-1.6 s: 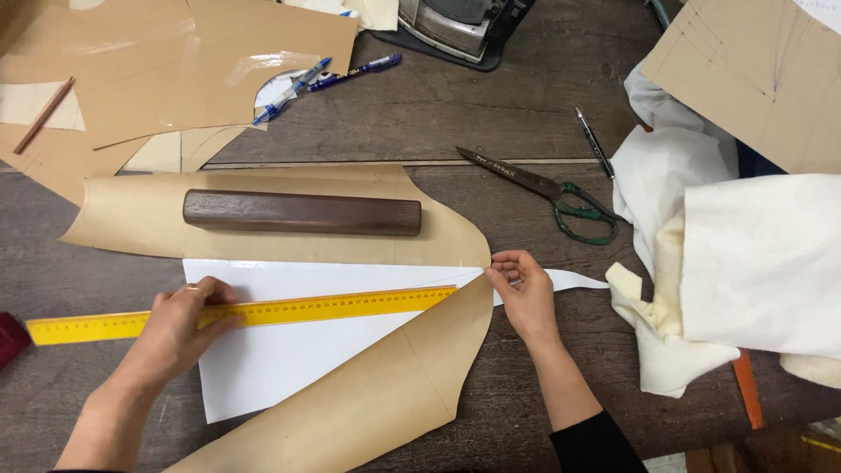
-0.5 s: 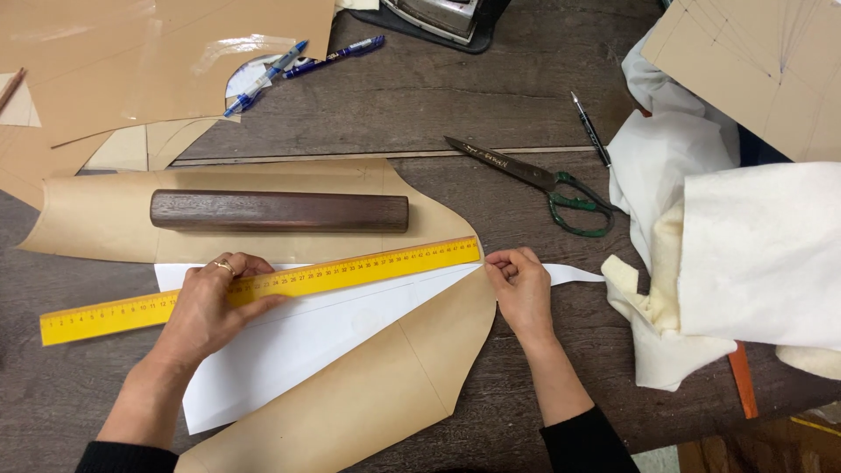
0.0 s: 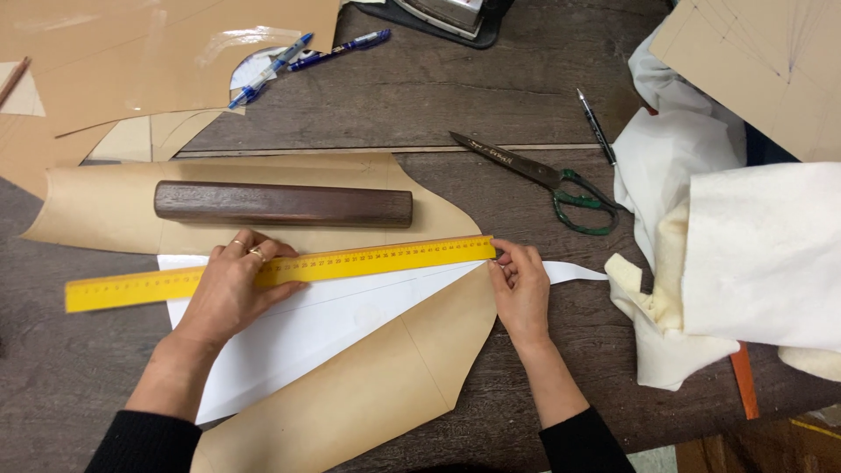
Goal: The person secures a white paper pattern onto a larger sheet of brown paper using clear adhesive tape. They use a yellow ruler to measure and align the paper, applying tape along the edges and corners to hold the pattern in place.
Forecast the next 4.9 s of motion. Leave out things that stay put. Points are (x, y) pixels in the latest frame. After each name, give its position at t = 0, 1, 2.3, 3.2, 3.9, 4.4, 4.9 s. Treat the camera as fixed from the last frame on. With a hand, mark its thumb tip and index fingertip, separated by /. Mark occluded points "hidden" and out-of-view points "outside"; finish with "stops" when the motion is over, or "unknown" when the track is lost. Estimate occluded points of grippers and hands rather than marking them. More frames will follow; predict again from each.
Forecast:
brown paper pattern piece: (368, 386) (310, 420) (294, 439) (294, 434) (285, 447) stops
left hand: (295, 290)/(292, 257) (198, 440)/(182, 429) (312, 442)/(267, 403) (308, 438)/(258, 403) (297, 442)/(238, 412) stops
right hand: (495, 263)/(495, 243) (490, 262)/(486, 244) (473, 275)/(486, 249) (448, 315)/(457, 283) stops

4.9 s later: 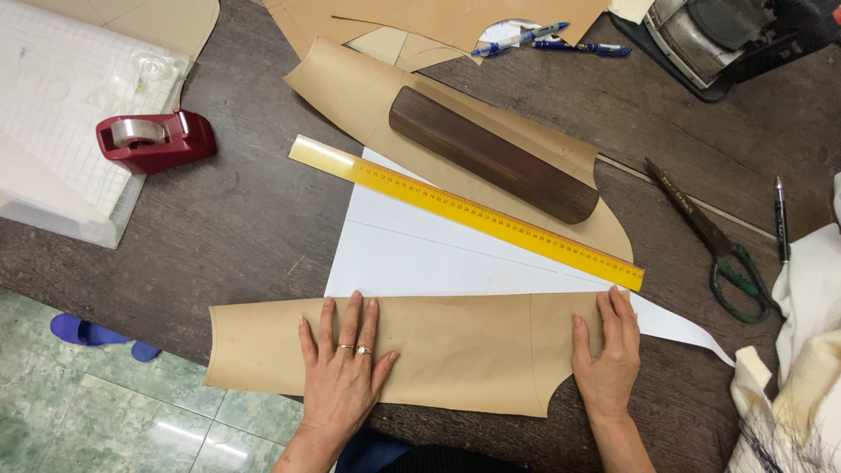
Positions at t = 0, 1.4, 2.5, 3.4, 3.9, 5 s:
yellow ruler: (464, 213) (464, 213) (468, 206) (454, 244) (621, 346) (432, 323)
left hand: (397, 352)/(374, 301) (398, 354)/(381, 302) (412, 370)/(414, 303) (411, 369)/(413, 302) (415, 372)/(415, 303) (413, 377)/(414, 302)
right hand: (578, 318)/(602, 295) (580, 316)/(603, 294) (577, 286)/(588, 262) (562, 281)/(561, 271) (673, 361)/(683, 328) (517, 328)/(529, 296)

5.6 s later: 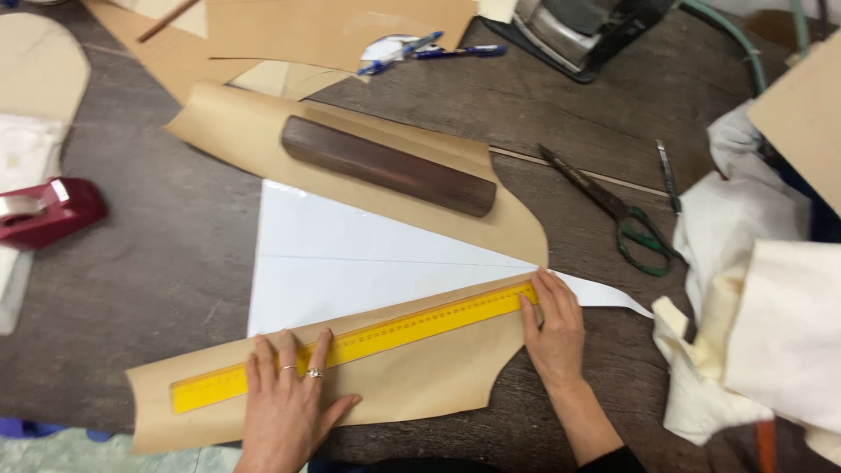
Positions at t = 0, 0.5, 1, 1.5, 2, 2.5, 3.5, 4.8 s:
left hand: (358, 400)/(323, 330) (317, 379)/(301, 342) (290, 378)/(288, 342) (277, 382)/(291, 347) (277, 379)/(293, 347) (282, 379)/(293, 346) (41, 253)/(4, 196) (90, 219)/(101, 207)
right hand: (523, 299)/(533, 274) (520, 299)/(529, 276) (516, 300)/(527, 276) (516, 301)/(526, 277) (517, 302)/(527, 279) (474, 267)/(477, 251) (45, 210)/(60, 203) (209, 201)/(206, 193)

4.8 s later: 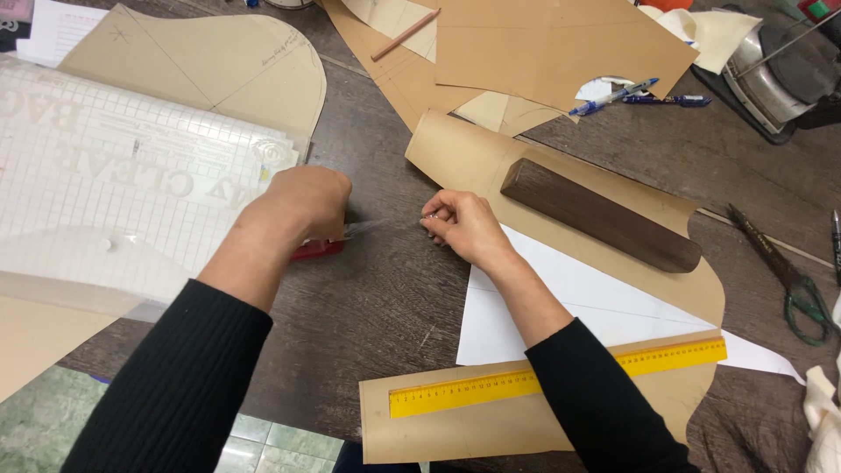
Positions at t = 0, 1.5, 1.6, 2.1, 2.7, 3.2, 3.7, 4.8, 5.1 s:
strip of clear tape: (385, 225) (474, 312) (491, 345) (528, 358) (533, 363) (521, 366) (514, 362) stops
left hand: (330, 234)/(335, 222) (419, 322)/(420, 314) (437, 352)/(437, 331) (475, 369)/(471, 362) (481, 375)/(475, 368) (468, 377)/(462, 354) (467, 373)/(460, 358) (463, 370)/(457, 356) (460, 370)/(456, 357)
right hand: (428, 226)/(425, 217) (522, 320)/(518, 306) (543, 349)/(538, 317) (577, 358)/(578, 349) (579, 366)/(579, 354) (566, 367)/(571, 337) (559, 364)/(567, 343) (553, 358)/(565, 350) (551, 356)/(564, 350)

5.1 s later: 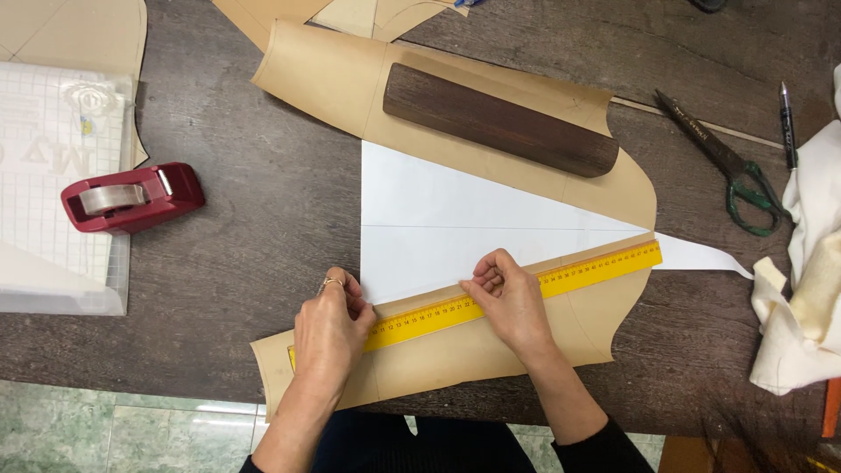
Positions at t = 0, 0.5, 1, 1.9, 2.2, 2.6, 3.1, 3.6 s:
strip of clear tape: (417, 296) (417, 295) (418, 293) (427, 288) (437, 288) hidden hidden hidden
left hand: (364, 314)/(356, 301) (364, 313)/(358, 302) (361, 313)/(369, 288) (358, 344)/(379, 297) (351, 349)/(371, 302) (369, 354)/(384, 320) (139, 233)/(68, 176) (142, 226)/(120, 168)
right hand: (464, 286)/(477, 278) (465, 283)/(482, 279) (462, 280)/(484, 283) (472, 277)/(485, 282) (504, 284)/(506, 279) (540, 303)/(541, 285) (210, 185)/(210, 170) (147, 191)/(161, 182)

